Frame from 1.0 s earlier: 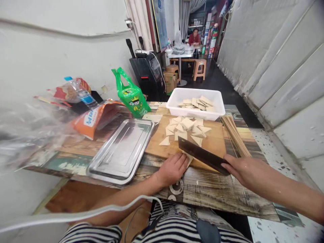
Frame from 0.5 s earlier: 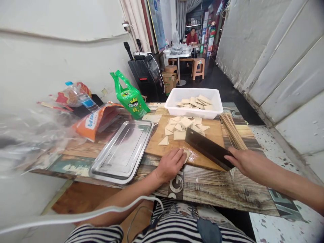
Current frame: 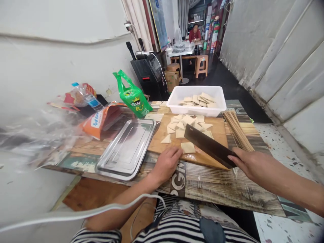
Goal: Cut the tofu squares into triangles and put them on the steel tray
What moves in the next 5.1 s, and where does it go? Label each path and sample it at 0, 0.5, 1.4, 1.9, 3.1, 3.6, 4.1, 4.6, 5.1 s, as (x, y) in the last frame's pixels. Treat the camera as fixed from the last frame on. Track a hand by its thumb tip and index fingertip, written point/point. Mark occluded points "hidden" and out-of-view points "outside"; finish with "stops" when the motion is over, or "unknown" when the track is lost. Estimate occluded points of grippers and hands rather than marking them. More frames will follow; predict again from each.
black cleaver with wooden handle: (211, 146) (205, 148) (212, 135) (230, 144) (248, 146) (220, 147) (215, 150) (216, 151) (218, 140)
pale tofu piece: (196, 136) (196, 136) (196, 136) (196, 136) (221, 136) (203, 147) (197, 146) (196, 147) (201, 146)
left hand: (179, 156)/(183, 151) (184, 157)/(187, 151) (185, 155)/(187, 150) (187, 156)/(195, 145) (211, 145)/(204, 135) (191, 153)/(194, 148) (193, 154)/(196, 150) (195, 155)/(196, 151) (196, 154)/(196, 151)
right hand: (229, 157)/(234, 160) (222, 156)/(229, 159) (231, 152)/(234, 154) (244, 163)/(247, 171) (253, 163)/(258, 176) (239, 161)/(242, 166) (233, 159)/(237, 165) (234, 160)/(237, 167) (238, 155)/(242, 160)

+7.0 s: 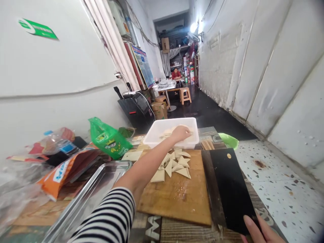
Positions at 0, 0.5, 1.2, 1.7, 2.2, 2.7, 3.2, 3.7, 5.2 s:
black cleaver with wooden handle: hidden hidden (218, 199) (191, 199) (190, 198) (193, 190) (184, 203) (186, 204) (206, 182)
pale tofu piece: hidden hidden (171, 155) (167, 193) (167, 193) (166, 197) (166, 202) (166, 202) (171, 197)

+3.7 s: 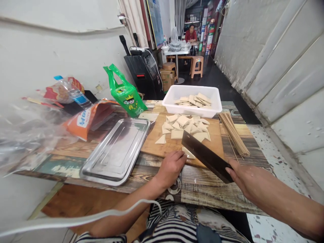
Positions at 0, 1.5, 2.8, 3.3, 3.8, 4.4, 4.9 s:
black cleaver with wooden handle: (208, 157) (238, 140) hidden hidden (251, 146) (204, 152) (202, 156)
pale tofu piece: hidden hidden hidden hidden (187, 99) (182, 149) (182, 152)
left hand: (185, 161)/(188, 157) (190, 158)/(197, 150) (198, 98)/(197, 97) (195, 103)/(198, 101) (185, 104)/(186, 104) (183, 161)/(185, 154) (182, 161)/(184, 155)
right hand: (227, 168)/(228, 172) (253, 164)/(259, 177) unknown

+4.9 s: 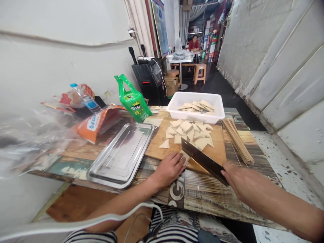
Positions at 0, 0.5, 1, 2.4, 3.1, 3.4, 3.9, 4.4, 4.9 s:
black cleaver with wooden handle: (205, 162) (202, 152) (196, 160) (195, 160) (215, 139) (224, 148) (239, 149) (242, 150) (245, 152)
pale tofu piece: (185, 157) (180, 156) (180, 156) (179, 156) (183, 150) (181, 155) hidden hidden hidden
pale tofu piece: hidden hidden hidden hidden hidden hidden (193, 146) (198, 147) (204, 147)
left hand: (185, 167)/(187, 160) (175, 163)/(180, 159) (175, 165)/(180, 160) (175, 164)/(180, 160) (181, 160)/(188, 154) (178, 159)/(185, 153) (178, 130)/(180, 126) (209, 150)/(198, 142) (205, 154)/(201, 145)
right hand: (223, 172)/(225, 178) (220, 165)/(224, 172) (212, 169)/(216, 177) (215, 170)/(214, 176) (234, 161)/(240, 168) (242, 167)/(243, 171) (256, 169)/(262, 183) (257, 170)/(263, 184) (261, 173)/(267, 187)

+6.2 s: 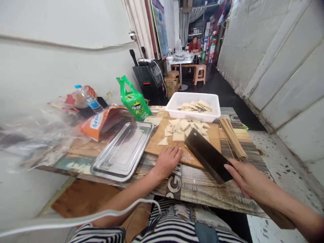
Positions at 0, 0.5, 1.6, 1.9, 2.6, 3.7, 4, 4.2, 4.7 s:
black cleaver with wooden handle: (209, 156) (203, 152) (193, 154) (210, 134) (228, 140) (230, 147) (223, 150) (218, 155) (218, 155)
pale tofu piece: (188, 146) (180, 151) (180, 152) (181, 149) (180, 146) hidden hidden hidden hidden
pale tofu piece: hidden (195, 142) (195, 142) (195, 142) (195, 142) (199, 144) (203, 152) stops
left hand: (179, 156)/(183, 151) (178, 159)/(180, 156) (177, 161)/(182, 157) (180, 157)/(182, 155) (176, 153)/(177, 149) (200, 150)/(197, 145) (200, 159)/(201, 158) stops
right hand: (225, 166)/(227, 173) (219, 161)/(222, 167) (209, 159)/(212, 162) (223, 150)/(228, 153) (243, 156)/(250, 168) (244, 163)/(249, 172) (241, 164)/(244, 170) (237, 165)/(240, 170) (237, 162)/(241, 168)

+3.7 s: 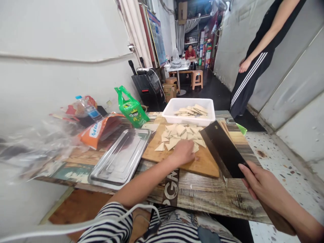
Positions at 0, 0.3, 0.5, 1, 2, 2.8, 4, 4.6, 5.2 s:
black cleaver with wooden handle: (224, 150) (217, 154) (213, 159) (213, 159) (222, 136) (225, 151) hidden hidden hidden
pale tofu piece: (195, 148) (199, 157) (197, 158) (198, 158) (201, 160) (193, 157) hidden hidden hidden
left hand: (196, 154)/(194, 149) (196, 163)/(197, 163) (195, 165)/(198, 164) (195, 165)/(198, 163) (199, 162)/(200, 162) (192, 162)/(194, 155) (200, 109)/(201, 108) (197, 112)/(197, 111) (198, 112)/(198, 111)
right hand: (237, 165)/(244, 175) (234, 167)/(238, 173) (231, 168)/(235, 174) (231, 166)/(236, 171) (239, 153)/(243, 160) (230, 160)/(237, 172) unknown

